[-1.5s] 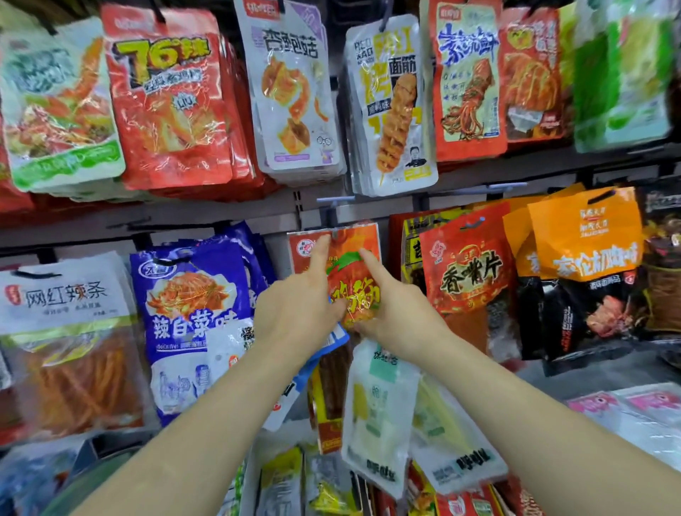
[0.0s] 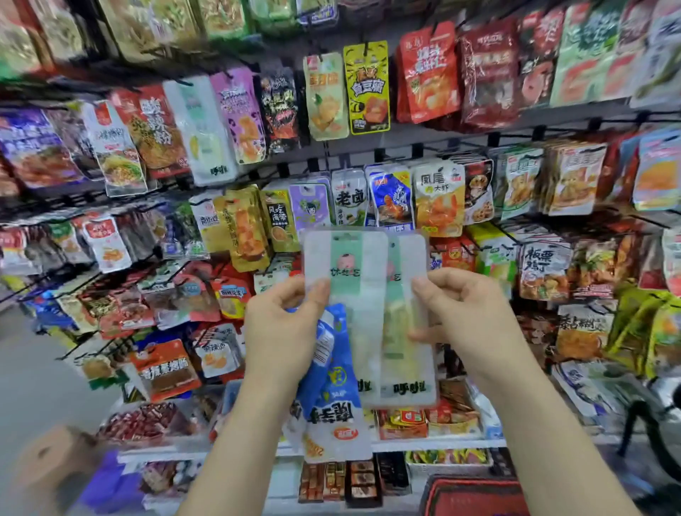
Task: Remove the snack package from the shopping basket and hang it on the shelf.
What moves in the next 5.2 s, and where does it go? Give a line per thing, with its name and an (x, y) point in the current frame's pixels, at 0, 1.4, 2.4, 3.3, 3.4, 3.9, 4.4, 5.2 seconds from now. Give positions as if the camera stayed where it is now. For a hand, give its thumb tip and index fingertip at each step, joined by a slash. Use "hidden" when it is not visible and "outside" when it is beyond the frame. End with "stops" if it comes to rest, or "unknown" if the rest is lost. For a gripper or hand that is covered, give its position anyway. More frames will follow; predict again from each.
translucent white and green snack pouch: (408, 321) (245, 240) (158, 182) (178, 120) (182, 118) (204, 123) (143, 112) (143, 112)
translucent white and green snack pouch: (347, 314) (232, 278) (163, 197) (159, 181) (159, 176) (180, 169) (167, 172) (174, 150)
blue and white konjac snack packet: (317, 367) (180, 290) (135, 226) (103, 182) (105, 176) (129, 167) (106, 164) (124, 168)
blue and white konjac snack packet: (335, 394) (189, 294) (137, 233) (112, 191) (114, 186) (134, 184) (114, 171) (136, 181)
left hand: (326, 276)/(330, 299) (204, 238)/(220, 252) (142, 188)/(138, 206) (135, 129)/(135, 135) (137, 121)/(138, 115) (157, 117)/(167, 112) (139, 117)/(124, 122) (156, 108)/(137, 129)
right hand: (412, 276)/(406, 290) (252, 229)/(250, 197) (155, 195)/(147, 191) (171, 88)/(168, 85) (167, 86)/(166, 68) (188, 97)/(190, 75) (110, 128)/(134, 124) (160, 107)/(163, 77)

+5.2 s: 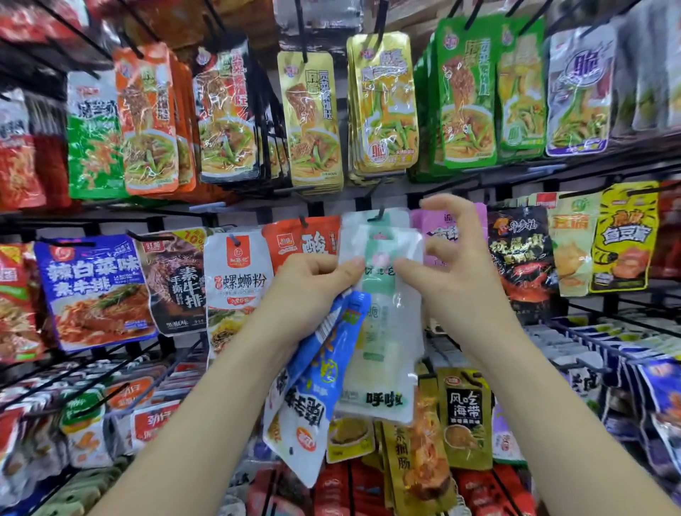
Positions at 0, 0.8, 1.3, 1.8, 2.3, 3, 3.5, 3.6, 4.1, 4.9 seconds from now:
translucent white and green snack pouch: (383, 325) (388, 297) (386, 289) (380, 282) (380, 282) (380, 282) (380, 282) (380, 282) hidden hidden
blue and white konjac snack packet: (300, 362) (309, 340) (327, 349) (316, 372) (252, 468) outside outside hidden outside outside
blue and white konjac snack packet: (322, 388) (325, 364) (317, 384) (341, 356) (285, 425) outside hidden hidden outside outside
left hand: (365, 257)/(346, 295) (370, 248)/(359, 256) (365, 268)/(375, 271) (314, 230)/(300, 288) (266, 428)/(271, 390) outside unknown
right hand: (387, 259)/(410, 216) (389, 230)/(384, 205) (386, 235)/(384, 199) (314, 374)/(314, 308) (265, 444)/(258, 408) outside unknown

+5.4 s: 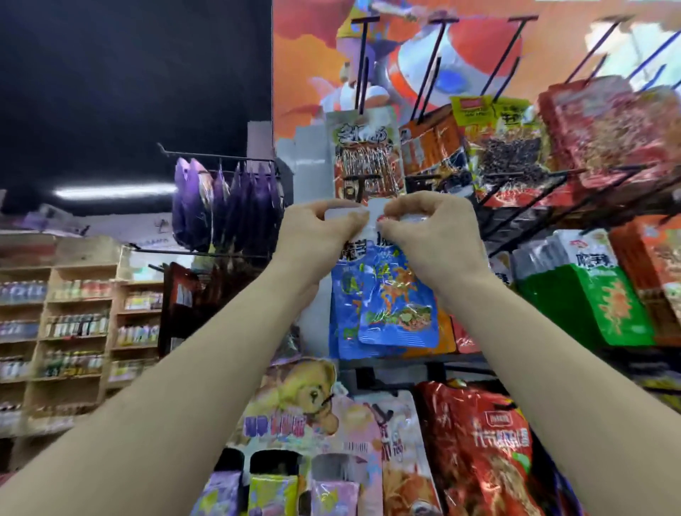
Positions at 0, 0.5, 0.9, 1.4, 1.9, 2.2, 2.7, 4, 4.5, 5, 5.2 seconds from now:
blue and white konjac snack packet: (351, 282) (348, 275) (348, 285) (335, 300) (335, 300) hidden hidden hidden hidden hidden hidden
blue and white konjac snack packet: (396, 279) (393, 277) (393, 288) (368, 275) (377, 279) (366, 281) (363, 294) (360, 297) (418, 321) hidden hidden
left hand: (369, 212)/(364, 210) (365, 208)/(364, 214) (358, 226)/(360, 226) (335, 215)/(345, 222) (358, 217)/(359, 214) (362, 210)/(364, 212) (365, 255)/(337, 224) (364, 261)/(345, 220) unknown
right hand: (380, 216)/(381, 212) (385, 217)/(386, 211) (389, 227)/(387, 221) (365, 212)/(360, 196) (368, 210)/(356, 202) (367, 216)/(360, 203) (373, 254)/(395, 228) (390, 282)/(379, 238) outside unknown

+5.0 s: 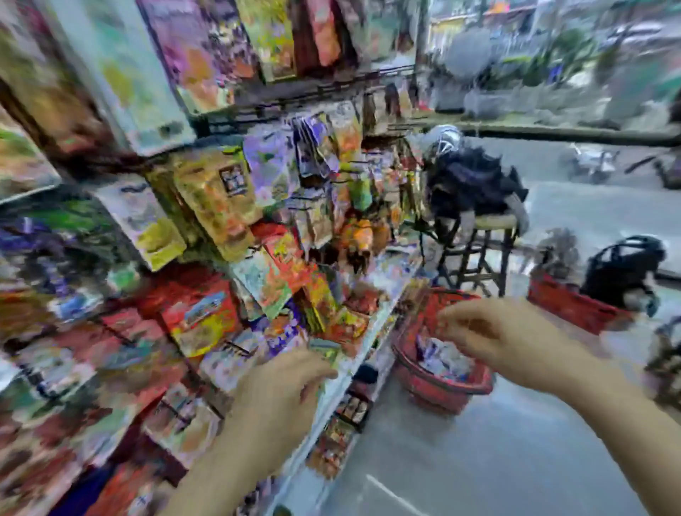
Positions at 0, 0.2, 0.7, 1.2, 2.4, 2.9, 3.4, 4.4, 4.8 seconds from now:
blue and white konjac snack packet: hidden hidden hidden (446, 349) (446, 374) (451, 327) (449, 318) (450, 323) (451, 317)
blue and white konjac snack packet: hidden hidden hidden hidden (449, 356) (463, 324) (458, 314) (462, 325) (459, 310)
translucent white and green snack pouch: hidden hidden (453, 339) (453, 339) (455, 333) (459, 307) (457, 303) (465, 307) (460, 298)
translucent white and green snack pouch: hidden hidden hidden hidden (475, 352) (469, 340) (452, 335) (443, 334) (456, 333)
left hand: (316, 375)/(336, 374) (378, 362)/(390, 363) (425, 315)/(433, 314) (442, 344)/(438, 341) (442, 366)/(438, 364) (446, 319)/(445, 318) (439, 310)/(441, 308) (445, 314)/(447, 310) (441, 309)/(442, 305)
right hand: (442, 330)/(432, 332) (508, 340)/(494, 329) (502, 311)/(500, 304) (459, 331)/(465, 325) (452, 336)/(452, 324) (460, 317)/(455, 301) (456, 310)/(455, 299) (463, 298)/(463, 294) (464, 295)/(468, 281)

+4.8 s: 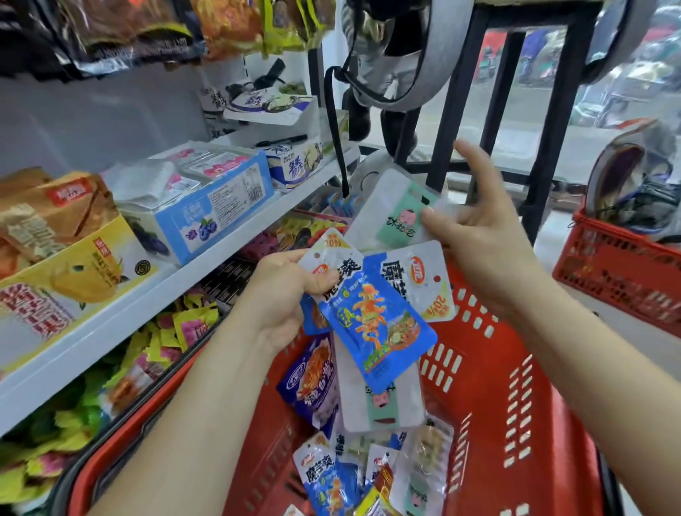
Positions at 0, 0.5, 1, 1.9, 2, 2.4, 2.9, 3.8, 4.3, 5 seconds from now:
blue and white konjac snack packet: (367, 309) (351, 233) outside hidden hidden hidden hidden hidden hidden hidden
blue and white konjac snack packet: (406, 282) (360, 181) outside hidden hidden hidden hidden hidden hidden hidden
translucent white and green snack pouch: (399, 218) (412, 269) hidden hidden hidden hidden hidden hidden hidden hidden
translucent white and green snack pouch: (380, 383) (386, 308) hidden hidden hidden hidden hidden hidden hidden hidden
left hand: (335, 278)/(342, 260) (309, 233)/(309, 219) unknown
right hand: (422, 215)/(441, 148) (398, 204)/(380, 222) unknown

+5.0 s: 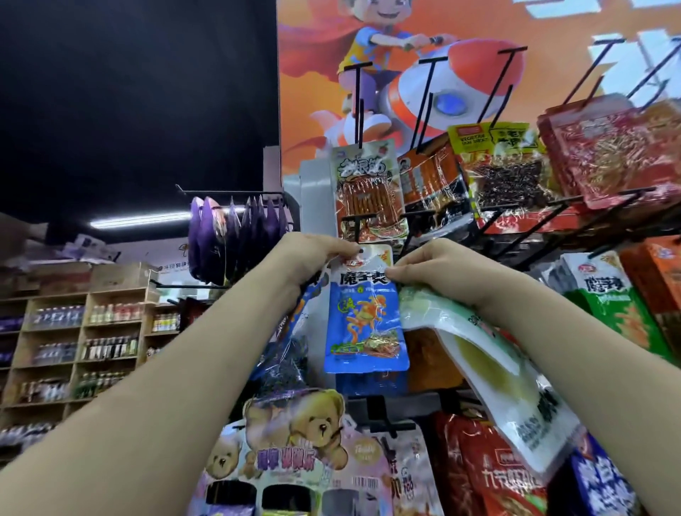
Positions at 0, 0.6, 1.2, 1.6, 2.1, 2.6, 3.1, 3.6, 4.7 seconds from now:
blue and white konjac snack packet: (364, 311) (358, 328) (358, 328) (358, 328) (358, 328) (358, 328) (358, 328) (358, 328) hidden
blue and white konjac snack packet: (289, 325) (315, 353) (325, 359) (362, 337) (360, 312) (369, 314) (366, 317) (370, 331) (370, 324)
translucent white and green snack pouch: (516, 399) (497, 433) (572, 505) (529, 471) (512, 432) (525, 435) (526, 427) (551, 475) outside
translucent white and green snack pouch: (460, 330) (443, 366) (458, 392) (470, 374) (457, 347) (466, 355) (460, 348) (482, 365) (532, 439)
left hand: (358, 250)/(353, 259) (354, 261)/(349, 265) (373, 235)/(359, 250) (372, 257)/(368, 258) (358, 252)/(358, 245) (360, 252)/(365, 246) (362, 248)/(359, 255) (379, 297)/(349, 265) (392, 308)/(346, 254)
right hand: (377, 272)/(381, 293) (371, 299)/(393, 308) (363, 336)/(386, 356) (383, 298)/(389, 323) (373, 281)/(376, 301) (379, 286)/(386, 305) (376, 286)/(388, 303) (461, 293)/(458, 301) (551, 348)/(566, 353)

